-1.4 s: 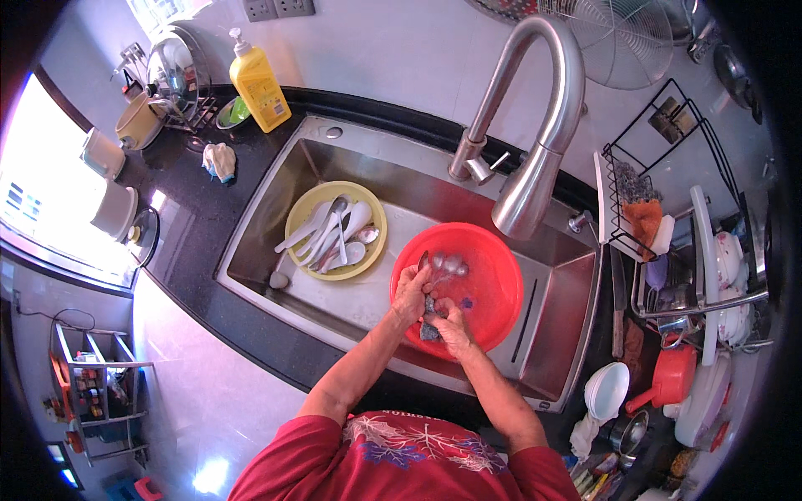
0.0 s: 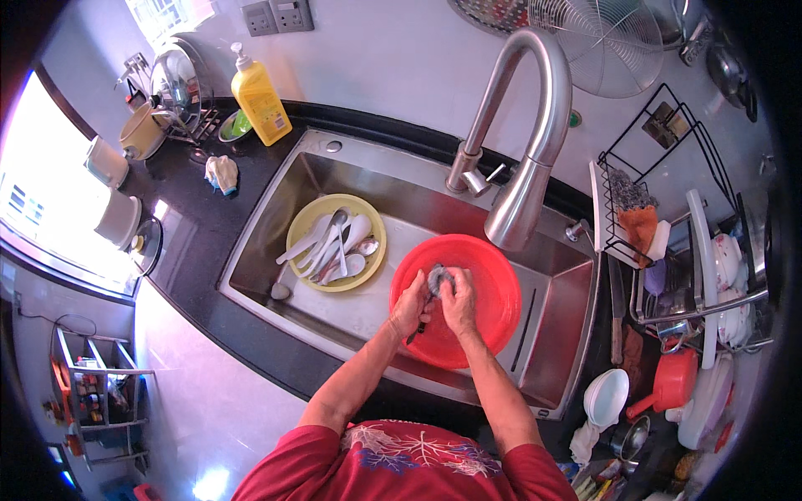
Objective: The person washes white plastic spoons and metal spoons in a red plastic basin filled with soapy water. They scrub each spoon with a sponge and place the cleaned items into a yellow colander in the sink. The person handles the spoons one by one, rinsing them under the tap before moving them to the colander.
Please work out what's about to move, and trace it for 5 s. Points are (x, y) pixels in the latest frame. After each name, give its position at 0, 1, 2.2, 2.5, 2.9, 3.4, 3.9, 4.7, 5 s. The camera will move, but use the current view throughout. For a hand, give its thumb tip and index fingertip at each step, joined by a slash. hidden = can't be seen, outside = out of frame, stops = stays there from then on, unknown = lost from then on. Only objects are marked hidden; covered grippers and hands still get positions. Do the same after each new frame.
grey scrubbing sponge: (440, 278) (440, 280) (432, 301) (428, 326) (434, 317) (455, 327) (426, 291) (433, 312) (436, 337)
large metal spoon: (427, 304) (426, 301) (429, 311) (421, 304) (430, 290) (408, 290) (428, 300) (429, 282) (403, 268)
left hand: (420, 271)/(440, 286) (424, 277)/(437, 294) (424, 280)/(436, 278) (418, 276)/(425, 271) (427, 281)/(435, 276) (403, 274)/(408, 275) (417, 283)/(428, 286) (429, 285)/(438, 286) (405, 271)/(411, 269)
right hand: (448, 281)/(449, 272) (445, 278)/(447, 271) (432, 305)/(436, 299) (427, 323)/(429, 318) (430, 316)/(433, 301) (455, 333)/(451, 323) (430, 301)/(433, 287) (429, 319)/(426, 315) (441, 341)/(440, 332)

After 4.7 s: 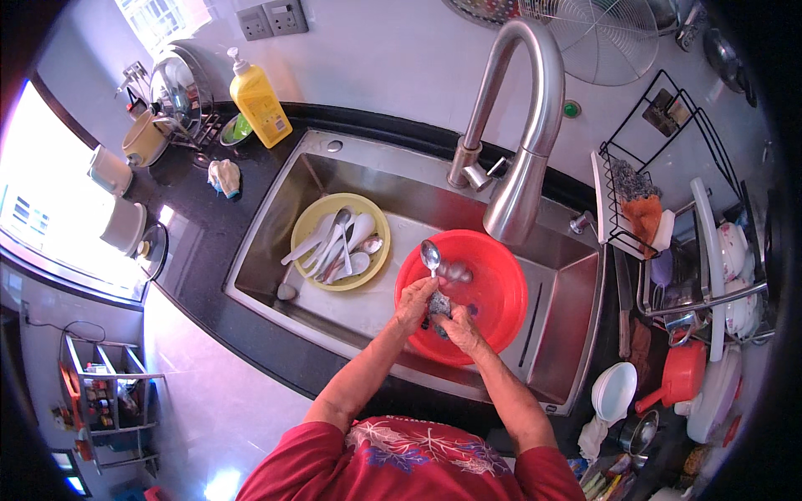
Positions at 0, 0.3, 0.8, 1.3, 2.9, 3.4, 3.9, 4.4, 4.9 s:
grey scrubbing sponge: (440, 308) (443, 334) (444, 335) (452, 327) (482, 265) (477, 309) (456, 277) (460, 276) (468, 268)
large metal spoon: (435, 278) (408, 265) (338, 233) (329, 232) stops
black-handled metal spoon: (427, 317) (427, 317) (427, 317) (427, 317) (469, 311) (437, 310) (443, 323) (443, 322) (445, 314)
left hand: (435, 281)/(444, 282) (411, 268)/(418, 266) (341, 257)/(336, 244) (398, 258)/(395, 249) (461, 311)/(455, 303) (443, 290)/(445, 293) (450, 294)/(456, 293) (452, 289)/(459, 288) (453, 295)/(458, 296)
right hand: (436, 316)/(433, 312) (448, 338)/(447, 329) (451, 343)/(451, 332) (459, 333)/(462, 321) (482, 270)/(484, 266) (480, 309)/(484, 308) (458, 285)/(464, 280) (460, 284)/(467, 281) (470, 275)/(476, 270)

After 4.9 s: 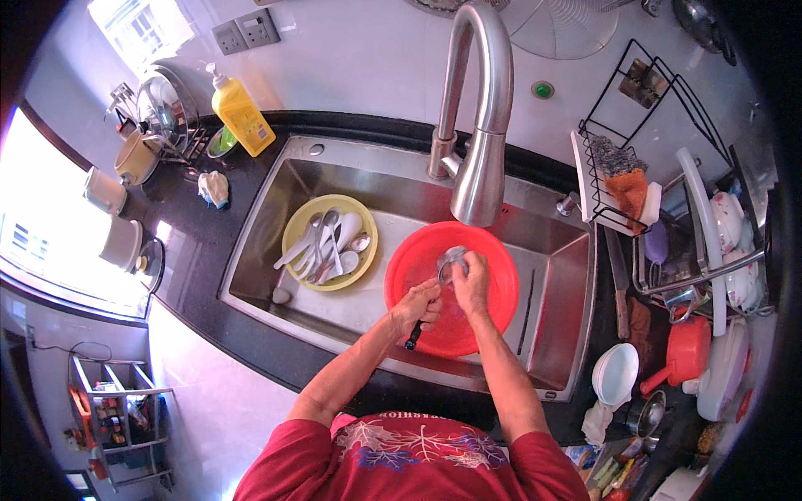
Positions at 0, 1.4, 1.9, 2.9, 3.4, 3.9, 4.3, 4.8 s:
grey scrubbing sponge: (455, 259) (436, 286) (440, 296) (441, 302) (436, 300) (461, 324) (456, 316) (456, 316)
black-handled metal spoon: (427, 304) (431, 290) (440, 289) (418, 288) (430, 278) (368, 242) (326, 250) (327, 247)
small round metal spoon: (435, 280) (435, 280) (435, 280) (435, 280) (435, 280) (435, 280) (435, 280) (430, 314)
left hand: (440, 286)/(445, 288) (430, 257)/(442, 257) (437, 261)/(446, 260) (411, 269)/(417, 266) (426, 254)/(439, 252) (383, 245)/(387, 233) (335, 245)/(340, 227) (410, 277)/(411, 264)
right hand: (457, 266)/(462, 260) (438, 288)/(441, 277) (438, 295)/(436, 290) (438, 303)/(438, 297) (444, 305)/(445, 297) (476, 326)/(477, 321) (469, 284)/(475, 276) (448, 288)/(449, 284)

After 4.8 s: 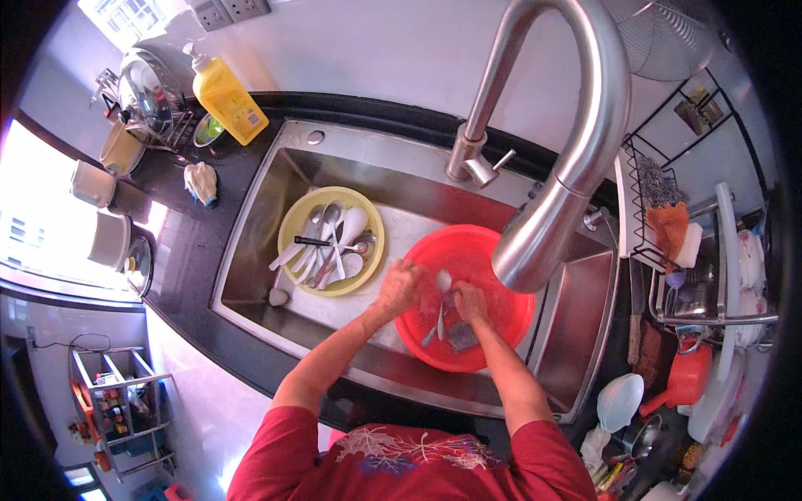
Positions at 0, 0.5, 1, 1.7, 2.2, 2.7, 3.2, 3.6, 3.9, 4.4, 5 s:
grey scrubbing sponge: (461, 336) (461, 336) (461, 336) (451, 278) (464, 287) (493, 278) (440, 292) (478, 302) (458, 291) (438, 313) (444, 319)
small round metal spoon: (439, 323) (471, 299) (455, 286) (448, 304) (450, 310) (438, 303) (431, 308) (434, 300) (425, 304) (435, 308) (441, 314)
left hand: (419, 281)/(421, 268) (464, 305)/(458, 301) (451, 294)/(461, 287) (450, 304)/(454, 295) (450, 315)/(457, 296) (443, 301)/(447, 291) (442, 295)/(448, 287) (436, 290)/(436, 282) (428, 286)/(433, 289) (431, 286)/(444, 282) (441, 295)/(448, 295)
right hand: (458, 290)/(459, 285) (489, 272)/(487, 269) (479, 293)/(479, 288) (457, 283)/(457, 277) (468, 287)/(467, 275) (492, 279)/(495, 280) (447, 298)/(446, 288) (487, 300)/(488, 291) (461, 298)/(461, 290) (432, 315)/(437, 309) (438, 324)/(442, 313)

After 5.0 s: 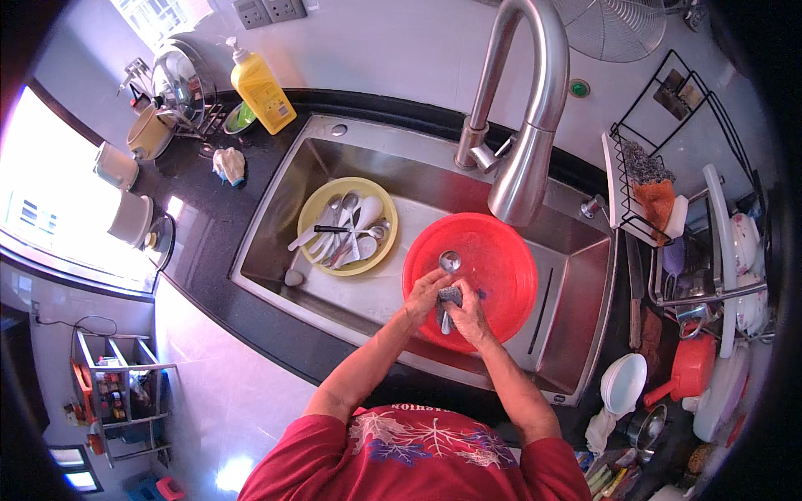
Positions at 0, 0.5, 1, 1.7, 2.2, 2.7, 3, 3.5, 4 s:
grey scrubbing sponge: (450, 297) (471, 312) (479, 316) (451, 295) (461, 313) (452, 268) (481, 279) (451, 275) (458, 295)
small round metal spoon: (447, 289) (393, 242) (370, 233) stops
slim metal spoon: (454, 302) (454, 302) (447, 263) (437, 277) (439, 283) (444, 304) (442, 288) (436, 271) (423, 279)
left hand: (448, 276)/(454, 276) (393, 240)/(398, 238) (369, 241)/(367, 222) (430, 276)/(429, 269) (433, 276)/(437, 275) (440, 269)/(454, 279) (448, 285)/(449, 283) (433, 276)/(434, 269) (431, 269)/(440, 270)
right hand: (445, 303)/(448, 292) (475, 319)/(477, 306) (444, 303)/(452, 302) (449, 305)/(448, 298) (468, 309)/(468, 305) (454, 273)/(458, 268) (486, 279)/(490, 276) (448, 293)/(448, 280) (461, 300)/(457, 288)

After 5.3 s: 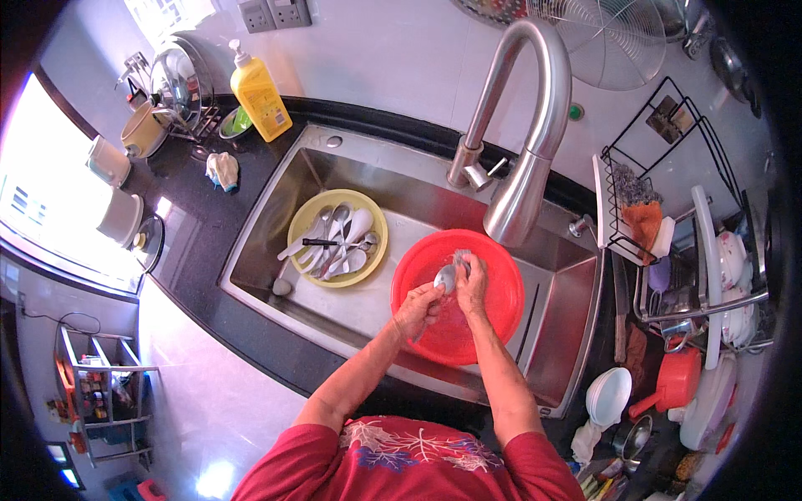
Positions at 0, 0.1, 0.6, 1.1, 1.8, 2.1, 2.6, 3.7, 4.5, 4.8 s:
grey scrubbing sponge: (461, 261) (466, 281) (436, 280) (446, 275) (444, 317) (459, 313) (455, 328) (470, 326) stops
slim metal spoon: (434, 299) (432, 299) (424, 305) (430, 308) (423, 302) (438, 298) (422, 254) (423, 286) (487, 282) (519, 286)
left hand: (436, 280)/(440, 293) (438, 283)/(440, 290) (419, 271)/(438, 277) (429, 274)/(443, 274) (429, 272)/(436, 261) (442, 276)/(449, 271) (411, 231)/(415, 219) (428, 271)/(433, 280) (485, 291)/(488, 300) (458, 325)/(451, 308)
right hand: (460, 269)/(462, 260) (465, 287)/(467, 279) (439, 294)/(434, 284) (441, 277)/(444, 267) (428, 302)/(434, 294) (435, 296)/(446, 280) (431, 322)/(429, 312) (480, 299)/(478, 299) (504, 283)/(502, 278) (546, 280)/(546, 276)

